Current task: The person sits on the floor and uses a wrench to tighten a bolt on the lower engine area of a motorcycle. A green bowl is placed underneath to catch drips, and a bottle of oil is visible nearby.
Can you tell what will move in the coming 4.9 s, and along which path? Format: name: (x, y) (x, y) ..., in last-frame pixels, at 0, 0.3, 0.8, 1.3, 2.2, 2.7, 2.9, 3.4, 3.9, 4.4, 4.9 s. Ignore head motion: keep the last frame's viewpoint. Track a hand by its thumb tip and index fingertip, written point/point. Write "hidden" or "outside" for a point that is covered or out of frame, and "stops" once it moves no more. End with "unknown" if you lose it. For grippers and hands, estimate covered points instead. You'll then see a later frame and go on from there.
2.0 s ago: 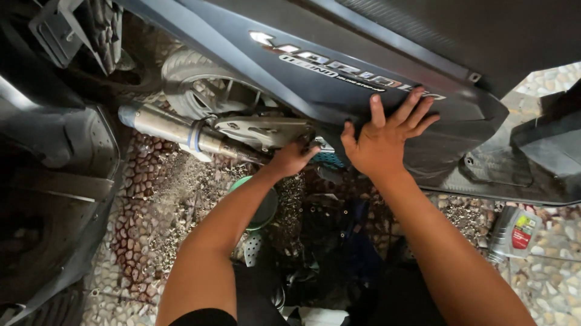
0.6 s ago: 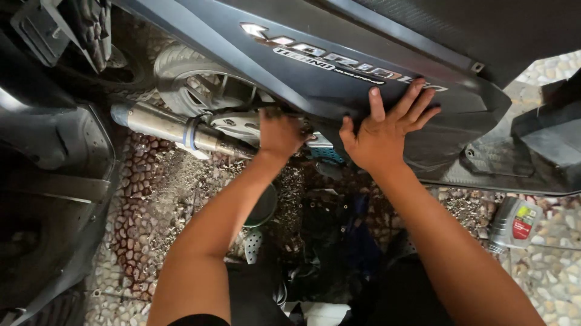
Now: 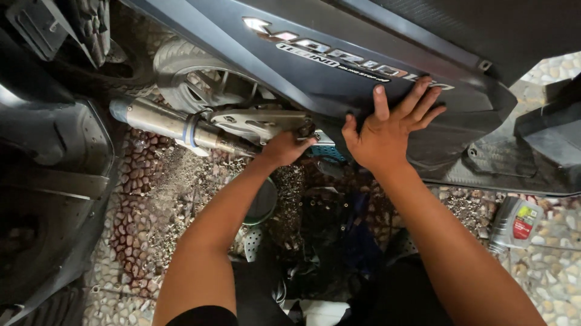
silver metal wrench: (305, 139) (305, 137) (302, 135) (306, 131) (302, 136) (300, 131) (305, 129) (299, 134) (302, 133) (300, 128) (301, 135)
left hand: (315, 141)/(309, 138) (314, 139)/(308, 142) (312, 133)/(303, 133) (315, 140)/(288, 126) (311, 138)/(300, 136) (311, 136)/(295, 116) (314, 138)/(293, 111) (309, 138)/(297, 129) (312, 137)/(300, 124) (311, 135)/(293, 114) (311, 137)/(294, 137)

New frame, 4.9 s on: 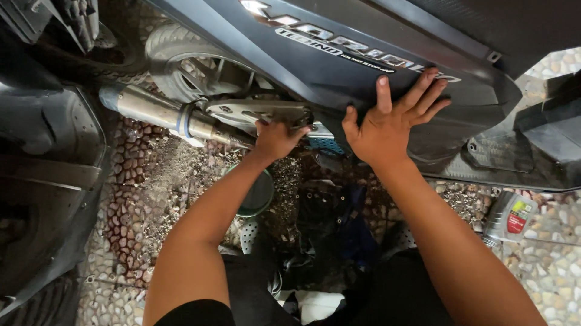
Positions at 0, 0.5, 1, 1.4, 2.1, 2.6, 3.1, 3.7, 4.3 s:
silver metal wrench: (299, 129) (302, 132) (301, 119) (296, 116) (307, 122) (308, 128) (307, 131) (304, 122) (298, 123)
left hand: (309, 131)/(291, 130) (311, 129)/(298, 136) (309, 126)/(301, 101) (304, 125)/(283, 95) (300, 123)/(297, 120) (310, 128)/(307, 124) (313, 126)/(303, 108) (311, 127)/(291, 89) (310, 130)/(288, 119)

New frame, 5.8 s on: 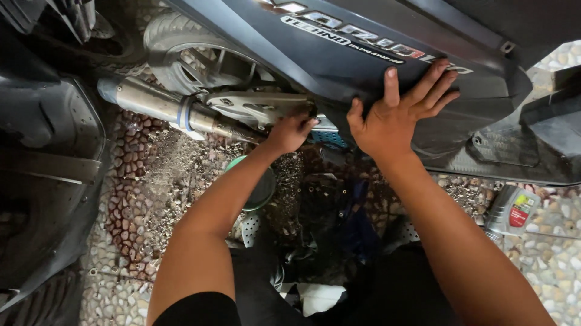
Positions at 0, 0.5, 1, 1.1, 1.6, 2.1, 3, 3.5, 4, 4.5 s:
left hand: (316, 121)/(313, 115) (317, 121)/(310, 112) (315, 134)/(299, 98) (318, 135)/(309, 102) (318, 128)/(315, 129) (312, 123)/(301, 131) (311, 133)/(297, 94) (309, 125)/(297, 131) (311, 121)/(282, 122) (311, 129)/(298, 103)

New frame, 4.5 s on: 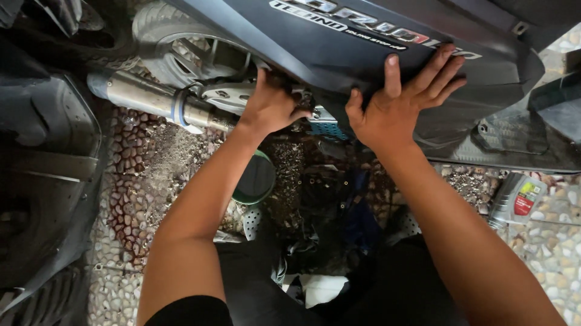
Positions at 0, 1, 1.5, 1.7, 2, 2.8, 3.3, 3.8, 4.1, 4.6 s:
left hand: (308, 119)/(293, 92) (300, 119)/(302, 116) (302, 117)/(304, 114) (303, 115)/(306, 107) (297, 102)/(301, 94) (284, 122)/(300, 108) (287, 102)/(296, 95) (290, 99)/(298, 94) (284, 118)/(300, 103) (285, 101)/(292, 95)

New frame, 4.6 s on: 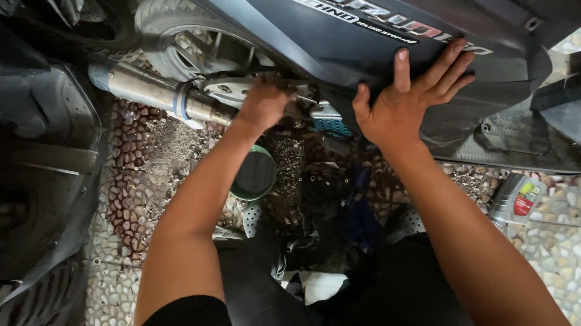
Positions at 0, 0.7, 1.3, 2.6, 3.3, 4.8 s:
silver metal wrench: (302, 98) (303, 104) (304, 114) (308, 111) (302, 101) (305, 111)
left hand: (289, 99)/(295, 93) (283, 104)/(289, 96) (287, 122)/(300, 116) (307, 120)/(304, 125) (292, 106)/(299, 105) (287, 122)/(299, 113)

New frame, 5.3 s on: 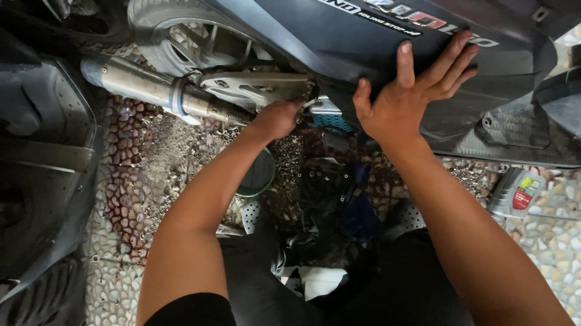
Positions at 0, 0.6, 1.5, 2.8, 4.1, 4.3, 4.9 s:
silver metal wrench: (307, 106) (309, 91) (306, 107) (302, 97) (304, 97) (301, 94) (302, 99)
left hand: (293, 117)/(304, 104) (293, 86)/(308, 75) (302, 113)/(302, 108) (286, 98)/(290, 94) (285, 91)/(297, 83) (277, 106)/(292, 89) (277, 108)/(293, 94)

